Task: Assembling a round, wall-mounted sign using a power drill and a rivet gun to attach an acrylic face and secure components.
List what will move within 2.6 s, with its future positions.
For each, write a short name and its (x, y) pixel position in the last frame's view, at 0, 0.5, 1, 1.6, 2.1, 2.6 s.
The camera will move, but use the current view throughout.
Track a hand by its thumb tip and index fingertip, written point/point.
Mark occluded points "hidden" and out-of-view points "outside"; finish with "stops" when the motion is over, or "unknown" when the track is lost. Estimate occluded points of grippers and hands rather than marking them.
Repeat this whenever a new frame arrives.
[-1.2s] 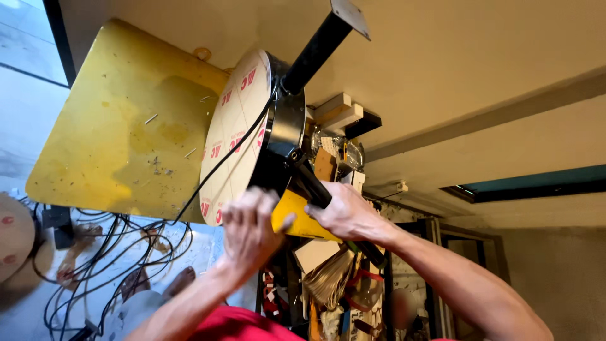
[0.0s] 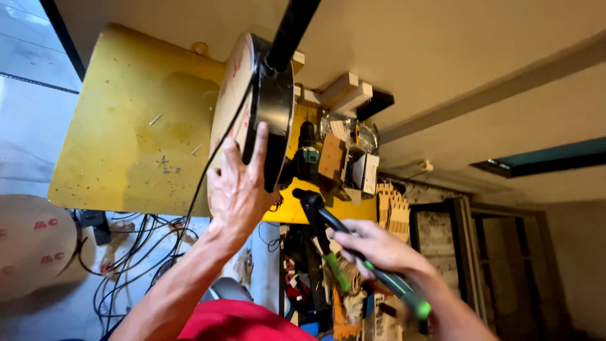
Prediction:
black rivet gun with green handles: (341, 235) (308, 222) (320, 191) (317, 187) stops
left hand: (269, 190)/(260, 125) (272, 191)/(260, 126) (271, 187)/(258, 126) (272, 191)/(259, 128) (272, 192)/(255, 130) (269, 194)/(253, 142)
right hand: (339, 238)/(332, 242) (289, 228)/(293, 227) (294, 195)/(302, 197) (310, 197)/(307, 192) (347, 179)/(344, 177) (372, 160)/(379, 157)

